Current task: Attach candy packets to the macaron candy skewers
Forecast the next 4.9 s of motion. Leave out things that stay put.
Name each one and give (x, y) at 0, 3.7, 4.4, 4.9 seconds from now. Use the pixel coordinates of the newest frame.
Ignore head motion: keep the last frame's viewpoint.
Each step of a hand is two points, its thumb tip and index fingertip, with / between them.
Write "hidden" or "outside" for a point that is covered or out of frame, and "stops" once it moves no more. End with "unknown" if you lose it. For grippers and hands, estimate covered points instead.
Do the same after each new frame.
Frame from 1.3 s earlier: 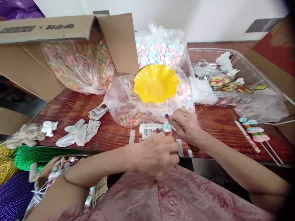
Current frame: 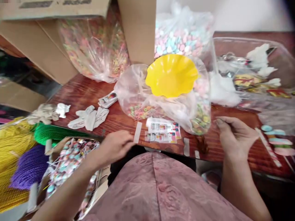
unwrapped pastel macaron candy skewer: (274, 139) hidden (272, 137) (218, 133)
colorful printed candy packet: (163, 126) (165, 127) (165, 128) (167, 131)
left hand: (133, 150)/(137, 147) (162, 132)/(162, 135) (160, 131)/(160, 132) (163, 129)/(159, 130)

